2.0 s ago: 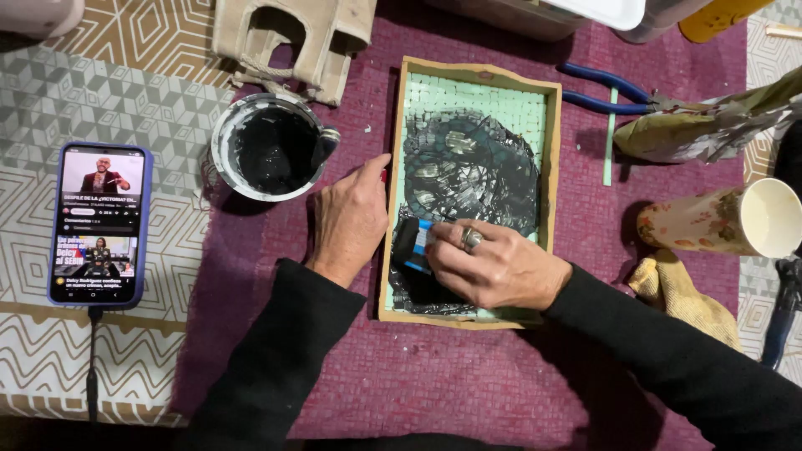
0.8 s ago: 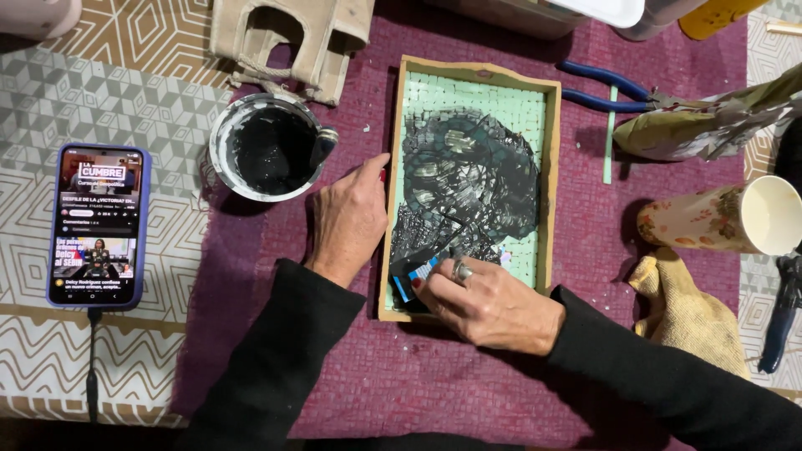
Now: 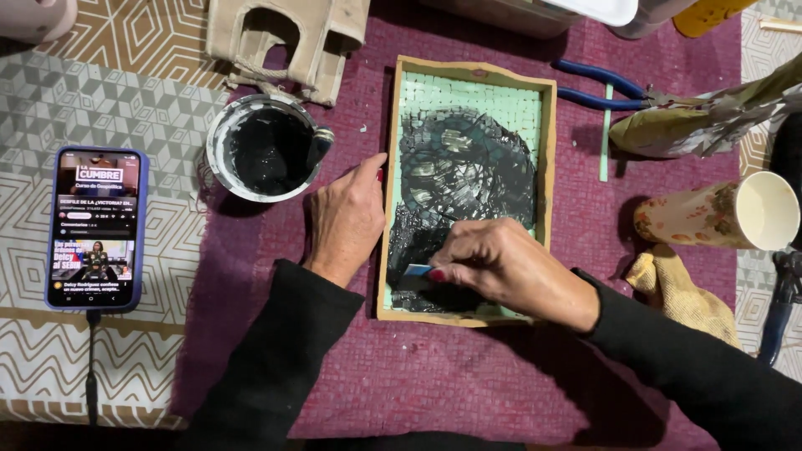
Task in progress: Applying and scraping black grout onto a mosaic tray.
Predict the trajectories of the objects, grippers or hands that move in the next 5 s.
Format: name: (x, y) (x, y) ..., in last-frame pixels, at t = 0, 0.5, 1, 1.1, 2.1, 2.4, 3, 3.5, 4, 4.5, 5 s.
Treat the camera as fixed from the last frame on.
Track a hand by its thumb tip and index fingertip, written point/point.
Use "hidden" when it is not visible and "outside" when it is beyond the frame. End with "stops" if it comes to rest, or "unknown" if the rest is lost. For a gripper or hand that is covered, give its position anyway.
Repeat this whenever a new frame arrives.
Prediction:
blue plastic scraper card: (415, 277) (408, 269) (406, 248) (407, 247) (412, 223) (445, 209) (435, 236) (414, 245) (413, 245) (413, 240) (416, 233)
right hand: (440, 274)/(439, 280) (426, 269)/(426, 266) (424, 247)/(424, 245) (422, 246)/(423, 243) (429, 223)/(428, 218) (463, 216)/(463, 213) (451, 237)/(455, 238) (429, 247)/(434, 244) (425, 249)/(432, 245) (424, 244)/(432, 240) (428, 236)/(436, 234)

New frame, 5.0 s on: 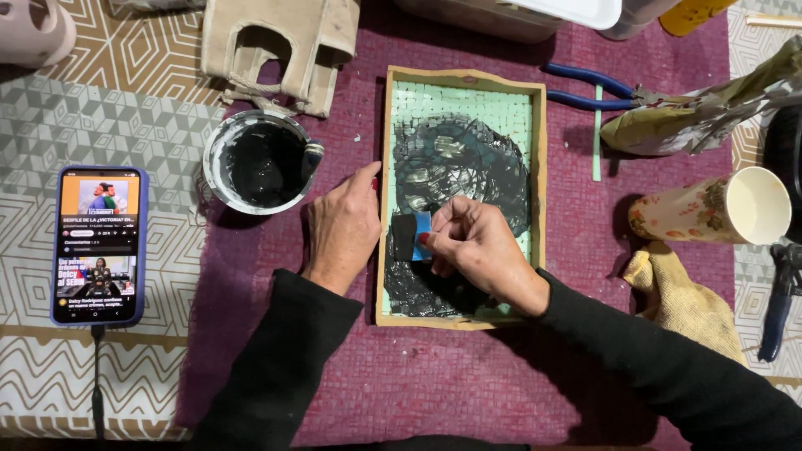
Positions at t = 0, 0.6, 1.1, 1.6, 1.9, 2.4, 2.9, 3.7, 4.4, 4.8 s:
blue plastic scraper card: (412, 237) (422, 261) (406, 242) (407, 224) (408, 216) (413, 254) (407, 209) (404, 234) (407, 199) (406, 190)
right hand: (424, 239)/(432, 238) (441, 258)/(436, 265) (421, 240)/(420, 238) (420, 221)/(421, 220) (422, 213)/(423, 212) (430, 248)/(429, 252) (422, 207)/(425, 202) (417, 231)/(420, 232) (419, 192)/(422, 195) (419, 186)/(422, 185)

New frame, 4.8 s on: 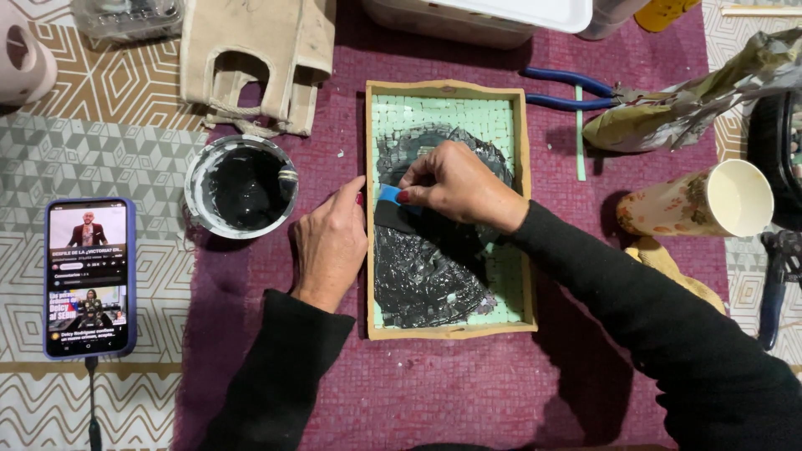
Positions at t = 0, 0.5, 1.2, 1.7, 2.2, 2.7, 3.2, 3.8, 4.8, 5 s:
blue plastic scraper card: (391, 203) (391, 209) (400, 197) (403, 189) (404, 239) (402, 199) (405, 240) (400, 293) (399, 228) (396, 232)
right hand: (403, 198)/(406, 197) (403, 205)/(406, 205) (415, 196)/(417, 190) (430, 188)/(424, 185) (421, 259)/(418, 256) (415, 214)/(408, 208) (431, 247)/(426, 245) (421, 309)/(420, 310) (420, 246)/(411, 243) (416, 251)/(410, 246)

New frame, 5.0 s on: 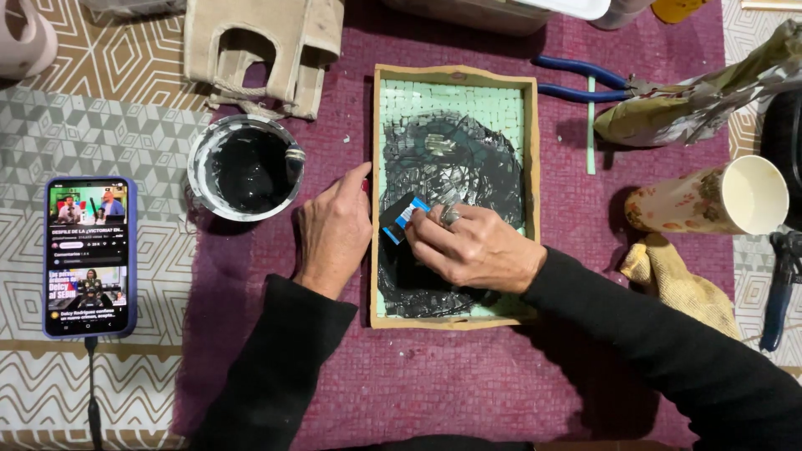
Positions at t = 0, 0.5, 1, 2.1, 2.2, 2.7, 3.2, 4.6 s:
blue plastic scraper card: (402, 218) (402, 239) (400, 267) (398, 286) (395, 286) (394, 289) (392, 286) (409, 284)
right hand: (423, 237)/(416, 233) (417, 265)/(417, 260) (417, 294)/(420, 291) (431, 310)/(430, 304) (427, 306)/(424, 300) (424, 307)/(423, 306) (423, 305)/(416, 298) (436, 301)/(436, 297)

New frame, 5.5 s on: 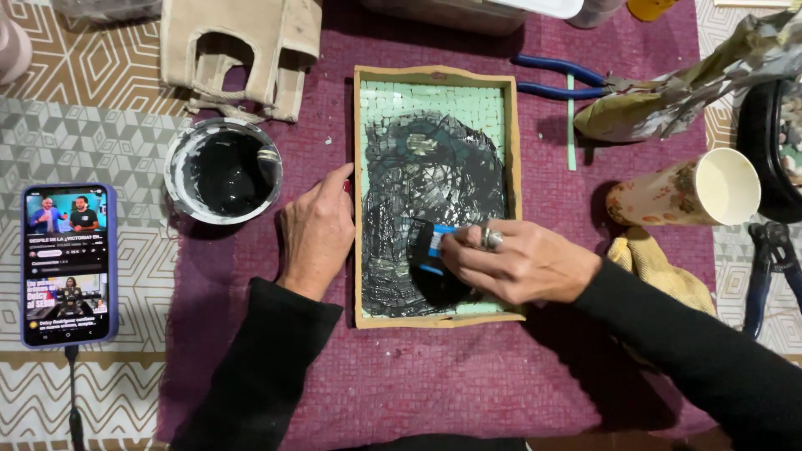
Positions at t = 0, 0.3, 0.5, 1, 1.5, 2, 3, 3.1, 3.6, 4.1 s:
blue plastic scraper card: (432, 248) (433, 257) (445, 271) (424, 210) (446, 251) (485, 212) (511, 274) (496, 273) (399, 255) (369, 231)
wooden mosaic tray: (437, 197) (437, 197) (437, 197) (437, 197) (437, 197) (447, 194) (476, 266) stops
left hand: (334, 187)/(347, 164) (334, 186)/(348, 163) (331, 183)/(342, 161) (332, 185)/(346, 162) (336, 193)/(345, 178) (367, 198)/(364, 184) (463, 176)/(464, 177) (462, 177)/(462, 175) (318, 233)/(353, 200) (305, 232)/(314, 182)
right hand: (460, 264)/(454, 260) (458, 283)/(457, 280) (471, 296)/(470, 293) (442, 227)/(439, 228) (479, 256)/(473, 258) (499, 216)/(504, 205) (526, 280)/(525, 267) (518, 284)/(512, 270) (435, 283)/(427, 273) (400, 253)/(394, 246)

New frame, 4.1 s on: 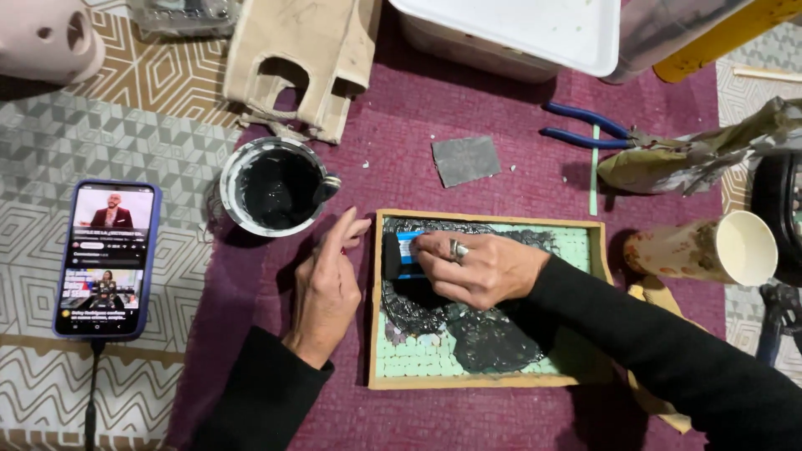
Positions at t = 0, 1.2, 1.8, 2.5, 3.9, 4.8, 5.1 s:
blue plastic scraper card: (403, 254) (407, 243) (401, 238) (405, 243) (398, 236) (400, 234) (404, 244)
right hand: (432, 278)/(425, 271) (443, 266)/(441, 263) (432, 256)/(426, 254) (439, 263)/(435, 264) (406, 258)/(407, 258) (404, 254)/(401, 253) (413, 269)/(409, 268)

